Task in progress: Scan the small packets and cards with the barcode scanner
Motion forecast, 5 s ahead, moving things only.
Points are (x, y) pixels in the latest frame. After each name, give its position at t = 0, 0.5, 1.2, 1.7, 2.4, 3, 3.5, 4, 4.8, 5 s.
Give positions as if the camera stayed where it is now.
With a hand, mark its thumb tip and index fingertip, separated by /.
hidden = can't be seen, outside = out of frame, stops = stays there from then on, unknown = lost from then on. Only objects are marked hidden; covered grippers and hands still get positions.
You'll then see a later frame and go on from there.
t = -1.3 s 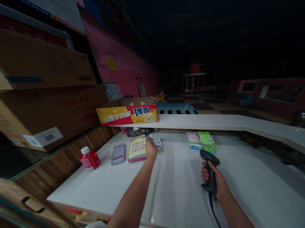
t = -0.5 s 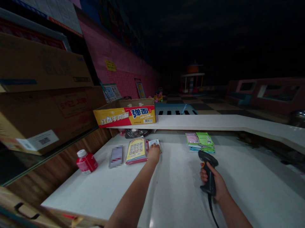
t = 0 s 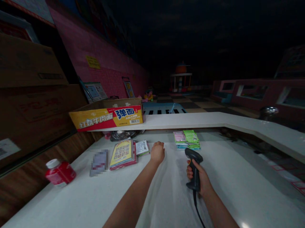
black barcode scanner: (194, 168) (200, 166) (202, 166) (202, 166) (197, 169) (191, 178) (195, 173) (197, 169) stops
green sachet: (191, 136) (191, 136) (191, 134) (192, 135) (164, 148) (164, 148) (164, 148) (163, 148) (142, 146) (143, 146)
left hand: (163, 149)/(164, 145) (184, 137)/(183, 137) (187, 135)/(182, 136) (184, 133)/(183, 134) (162, 151)/(161, 151) (161, 150)/(161, 151) (162, 151)/(161, 151) (161, 153)/(159, 150) (136, 147)/(138, 145) (139, 149)/(141, 147)
right hand: (191, 159)/(189, 162) (199, 157)/(196, 160) (201, 156)/(198, 159) (200, 156)/(197, 159) (192, 161)/(190, 164) (183, 172)/(186, 178) (188, 163)/(188, 168) (195, 162)/(192, 164) stops

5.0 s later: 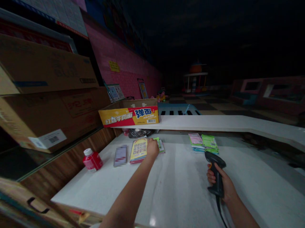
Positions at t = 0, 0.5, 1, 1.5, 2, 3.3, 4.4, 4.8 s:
black barcode scanner: (216, 172) (216, 172) (222, 170) (231, 170) (231, 170) (209, 177) (217, 174) (216, 174)
green sachet: (209, 141) (209, 141) (209, 141) (210, 137) (211, 138) (180, 147) (156, 142) (155, 143)
left hand: (155, 146)/(157, 144) (160, 152)/(162, 146) (190, 144)/(192, 140) (211, 140)/(202, 137) (205, 138)/(204, 139) (176, 152)/(175, 153) (153, 140)/(153, 143) (151, 143)/(151, 144)
right hand: (213, 164)/(210, 166) (213, 163)/(209, 165) (220, 161)/(216, 163) (230, 161)/(225, 163) (230, 161)/(225, 163) (200, 169)/(203, 175) (213, 166)/(210, 168) (213, 165)/(209, 168)

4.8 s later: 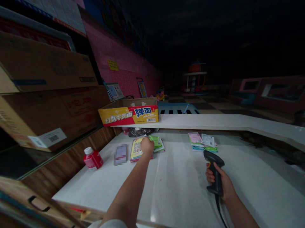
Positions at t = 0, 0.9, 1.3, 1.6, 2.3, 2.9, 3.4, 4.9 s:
pink sachet: (195, 137) (195, 137) (195, 137) (195, 137) (195, 137) (188, 141) (181, 145) (179, 145)
left hand: (151, 142)/(151, 142) (148, 145)/(143, 144) (158, 147)/(154, 140) (155, 150)/(158, 143) (188, 139)/(189, 139) unknown
right hand: (212, 163)/(209, 165) (211, 164)/(208, 166) (211, 164)/(208, 166) (212, 163)/(209, 165) (212, 160)/(208, 163) (212, 159)/(208, 162) (204, 163)/(202, 165) (208, 160)/(203, 163)

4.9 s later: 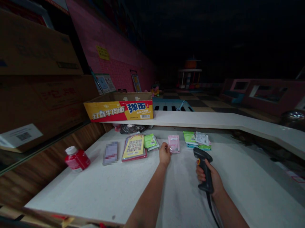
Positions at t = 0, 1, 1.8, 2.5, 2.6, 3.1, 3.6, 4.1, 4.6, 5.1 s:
black barcode scanner: (205, 168) (205, 168) (204, 166) (204, 165) (204, 165) (201, 168) (190, 180) (190, 180) (195, 167) (198, 166)
pink sachet: (174, 144) (149, 141) stops
green sachet: (189, 136) (189, 136) (189, 136) (183, 138) (182, 138) (168, 148) (168, 149) (168, 149) (169, 149) (158, 140)
left hand: (169, 147)/(168, 148) (143, 142)/(142, 140) (174, 143)/(174, 141) unknown
right hand: (204, 160)/(198, 163) (203, 161)/(199, 163) (203, 158)/(199, 161) (203, 157)/(199, 160) (203, 157)/(199, 160) (197, 160)/(194, 163) (181, 172)/(185, 179) (182, 170)/(185, 178) (193, 159)/(189, 160) (196, 159)/(191, 161)

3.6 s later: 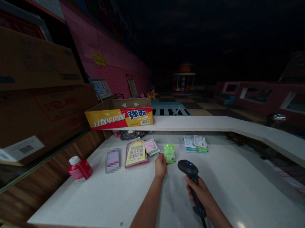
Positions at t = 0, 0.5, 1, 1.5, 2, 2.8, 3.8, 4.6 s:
black barcode scanner: (192, 182) (192, 181) (196, 169) (198, 168) (198, 168) (198, 167) (201, 163) (195, 171)
green sachet: (170, 153) (170, 153) (170, 154) (159, 145) (137, 149) stops
white sachet: (189, 142) (189, 142) (189, 142) (189, 142) (189, 142) (189, 142) (188, 142) (173, 156)
left hand: (166, 158)/(167, 159) (166, 158)/(167, 159) (166, 158)/(167, 159) (153, 149)/(155, 148) (132, 151)/(132, 150) (149, 150)/(149, 145) (185, 143)/(182, 143) (166, 155)/(167, 156)
right hand: (184, 175)/(187, 181) (184, 173)/(187, 180) (193, 162)/(189, 162) (196, 162)/(191, 163) (196, 161)/(191, 163) (197, 160)/(192, 162) (200, 157)/(195, 158) (190, 165)/(188, 166)

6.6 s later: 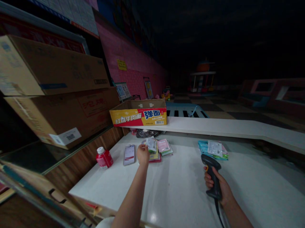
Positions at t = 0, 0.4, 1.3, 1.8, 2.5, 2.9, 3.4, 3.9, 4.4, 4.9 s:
black barcode scanner: (213, 175) (213, 175) (237, 175) (238, 175) (217, 175) (213, 188) (214, 189) (209, 177) (210, 173) (210, 173)
white sachet: (215, 148) (215, 148) (215, 148) (216, 145) (186, 158) (186, 159) (187, 159) (185, 159) (185, 160) (162, 142)
left hand: (146, 146)/(146, 146) (148, 151)/(146, 148) (208, 146)/(207, 145) (215, 147)/(209, 143) (181, 156)/(180, 155) (180, 157)/(181, 156) (180, 157)/(181, 157) (180, 157)/(181, 156) (178, 158)/(178, 158) (159, 144)/(158, 141)
right hand: (211, 168)/(206, 169) (211, 167)/(206, 169) (234, 166)/(231, 168) (235, 165)/(232, 169) (211, 167)/(210, 170) (205, 186)/(208, 189) (205, 186)/(209, 190) (202, 169)/(203, 172) (208, 167)/(203, 168) (208, 166)/(203, 168)

